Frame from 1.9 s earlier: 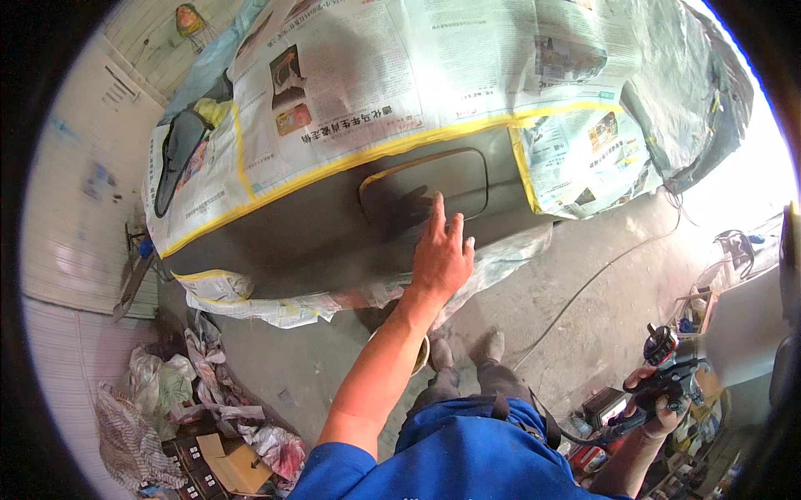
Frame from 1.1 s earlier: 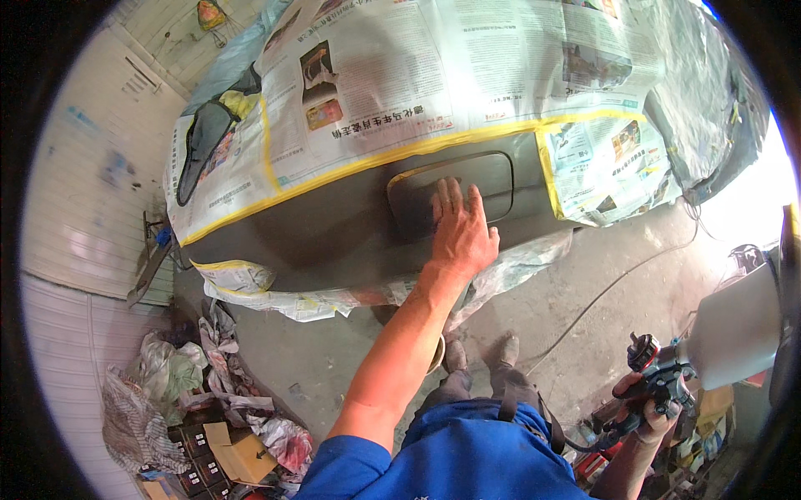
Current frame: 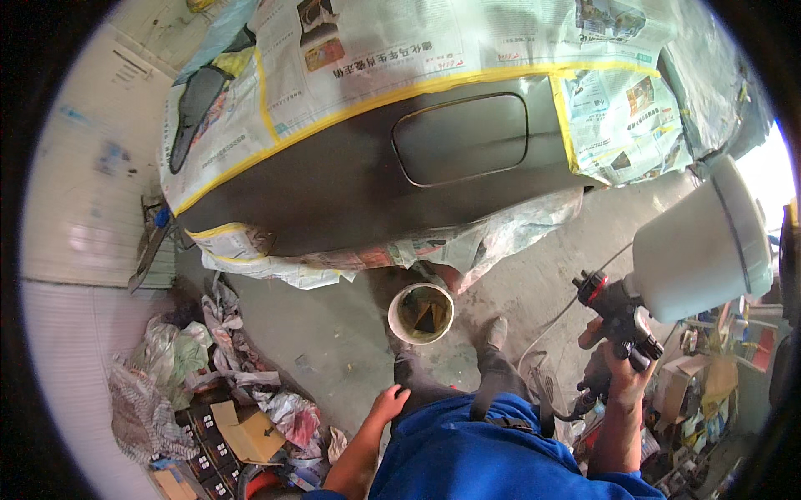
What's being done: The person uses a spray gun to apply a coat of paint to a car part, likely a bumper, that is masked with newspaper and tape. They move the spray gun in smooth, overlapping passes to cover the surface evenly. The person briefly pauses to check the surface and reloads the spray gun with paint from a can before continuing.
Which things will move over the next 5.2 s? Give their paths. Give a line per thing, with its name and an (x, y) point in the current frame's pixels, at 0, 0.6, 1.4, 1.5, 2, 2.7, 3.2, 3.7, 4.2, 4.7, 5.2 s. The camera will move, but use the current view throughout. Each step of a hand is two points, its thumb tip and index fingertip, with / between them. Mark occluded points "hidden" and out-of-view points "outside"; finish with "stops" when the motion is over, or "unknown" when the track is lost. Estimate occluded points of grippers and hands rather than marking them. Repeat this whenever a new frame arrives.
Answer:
spray gun with white paint cup and air hose: (636, 297) (514, 308) (526, 309) (529, 309) (509, 295) (491, 219) (482, 237) (495, 236) (512, 232) (513, 239) (499, 275)
left hand: (408, 390)/(400, 386) (345, 403)/(345, 397) (351, 418)/(352, 415) (353, 418)/(353, 415) (354, 414)/(355, 411) (347, 406)/(347, 404) stops
right hand: (608, 344)/(607, 312) (460, 350)/(489, 317) (495, 343)/(497, 326) (496, 346)/(499, 328) (480, 328)/(487, 308) (452, 267)/(463, 246) (446, 283)/(458, 260) (452, 283)/(470, 261) (468, 288)/(484, 271) (465, 294)/(482, 273) (449, 328)/(470, 304)

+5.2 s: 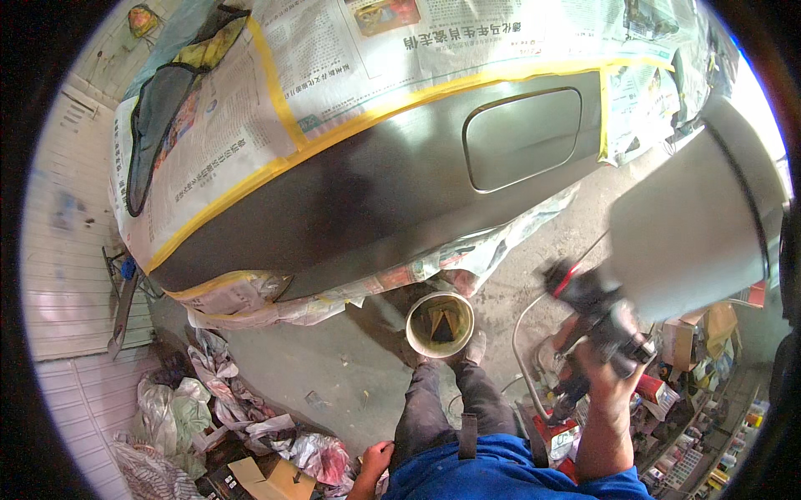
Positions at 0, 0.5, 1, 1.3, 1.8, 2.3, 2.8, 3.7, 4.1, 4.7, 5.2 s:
spray gun with white paint cup and air hose: (613, 285) (635, 282) (590, 308) (644, 298) (599, 335) (611, 314) (528, 363) (446, 398) (466, 397) (566, 339) (539, 338)
left hand: (393, 444)/(392, 442) (392, 446)/(392, 444) (391, 448)/(390, 446) (385, 451)/(385, 449) (372, 451)/(366, 455) (351, 448)/(348, 455) (336, 446)/(335, 452) (320, 447)/(320, 455) (322, 434)/(312, 443) (406, 323)/(404, 310) (422, 327)/(423, 311)
right hand: (572, 350)/(585, 320) (595, 341)/(599, 306) (544, 364)/(559, 338) (604, 341)/(604, 321) (562, 376)/(561, 356) (565, 353)/(569, 330) (477, 404)/(483, 378) (417, 426)/(417, 412) (440, 422)/(441, 410) (540, 352)/(549, 340) (518, 347)/(523, 334)

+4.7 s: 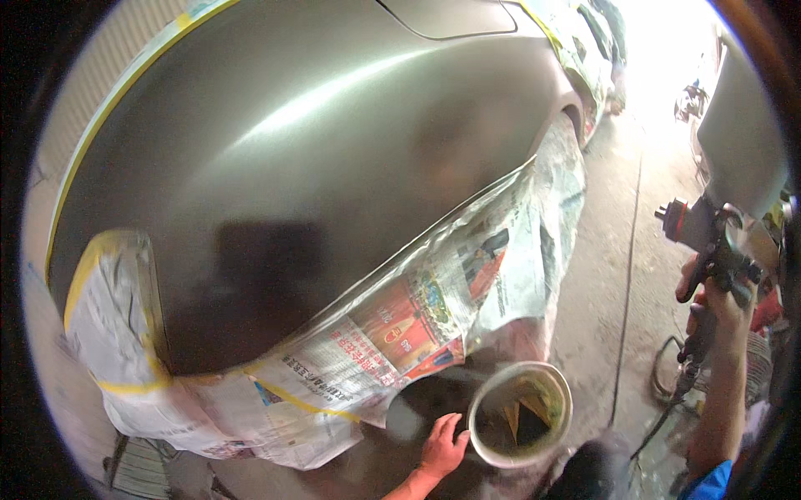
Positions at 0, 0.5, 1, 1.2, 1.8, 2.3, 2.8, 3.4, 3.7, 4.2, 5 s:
spray gun with white paint cup and air hose: (716, 219) (692, 237) (613, 281) (676, 223) (544, 368) (614, 289) (697, 210) (358, 427) (631, 165) (489, 321) (653, 92)
left hand: (467, 433)/(457, 416) (493, 428)/(486, 406) (492, 435)/(486, 415) (494, 437)/(489, 417) (495, 436)/(491, 415) (498, 437)/(494, 416) (499, 436)/(497, 416) (500, 436)/(497, 417) (500, 438)/(498, 419) (500, 434)/(498, 418) (490, 400)/(470, 382)
right hand: (707, 277)/(697, 264) (676, 298)/(664, 280) (597, 373)/(591, 330) (655, 280)/(644, 266) (524, 456)/(524, 402) (594, 396)/(590, 339) (675, 291)/(657, 270) outside/(447, 415) (649, 299)/(631, 249) outside/(513, 349) (666, 130)/(654, 125)

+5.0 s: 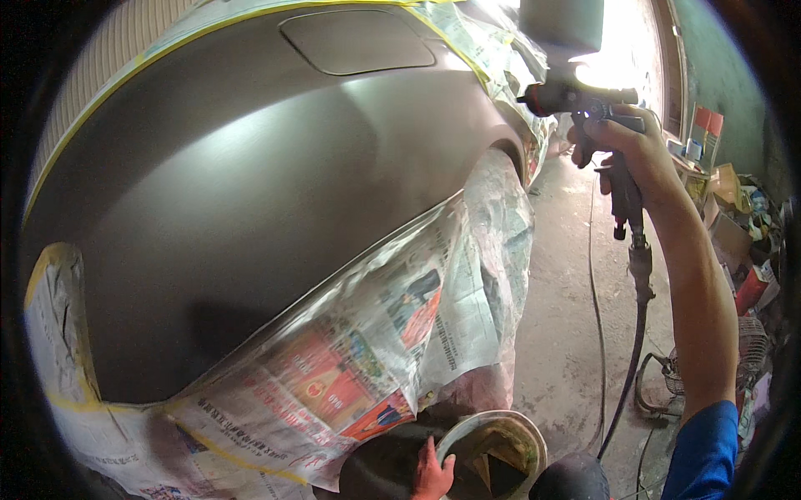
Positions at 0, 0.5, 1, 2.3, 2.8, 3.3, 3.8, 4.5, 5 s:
spray gun with white paint cup and air hose: (569, 87) (573, 103) (581, 109) (588, 191) (559, 194) (594, 197) (619, 191) (620, 215) (617, 241)
left hand: (454, 456)/(430, 439) (432, 465)/(420, 450) (425, 472)/(416, 459) (475, 419)/(467, 399) (493, 404)/(487, 381) (473, 420)/(470, 408) (473, 429)/(466, 432) (448, 447)/(446, 446) (438, 469)/(428, 470)
right hand: (590, 121)/(579, 124) (598, 135)/(583, 137) (602, 142)/(588, 142) (589, 218)/(577, 211) (560, 216)/(550, 213) (592, 217)/(581, 215) (616, 212)/(605, 214) (620, 239)/(612, 232) (614, 249)/(606, 255)

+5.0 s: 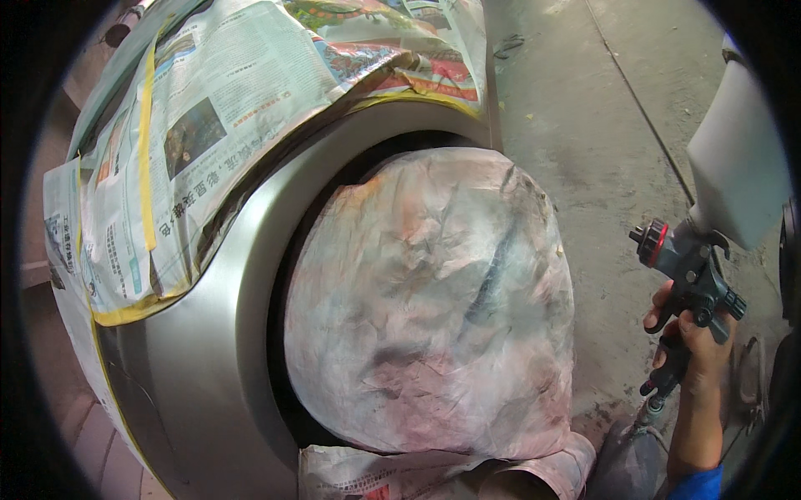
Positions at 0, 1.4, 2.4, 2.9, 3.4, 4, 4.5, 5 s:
spray gun with white paint cup and air hose: (696, 245) (654, 266) (454, 81) (428, 87) outside outside outside outside
right hand: (682, 313)/(670, 284) (641, 303)/(640, 294) (495, 191)/(487, 169) (489, 209)/(491, 185) outside outside outside outside

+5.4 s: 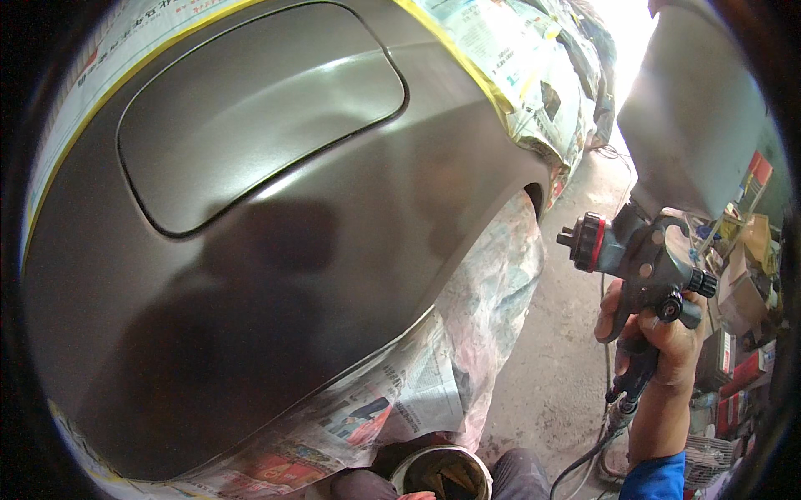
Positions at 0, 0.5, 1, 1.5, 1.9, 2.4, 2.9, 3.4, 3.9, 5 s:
spray gun with white paint cup and air hose: (646, 237) (644, 228) (643, 228) (641, 229) (640, 231) (637, 232) (635, 234) (638, 241) (650, 240) (666, 212)
right hand: (645, 312)/(625, 275) (644, 294)/(621, 278) (647, 288)/(626, 273) (646, 298)/(624, 272) (645, 297)/(621, 274) (642, 297)/(616, 277) (638, 304)/(616, 279) (644, 298)/(620, 279) (647, 300)/(635, 275) (664, 268)/(645, 259)

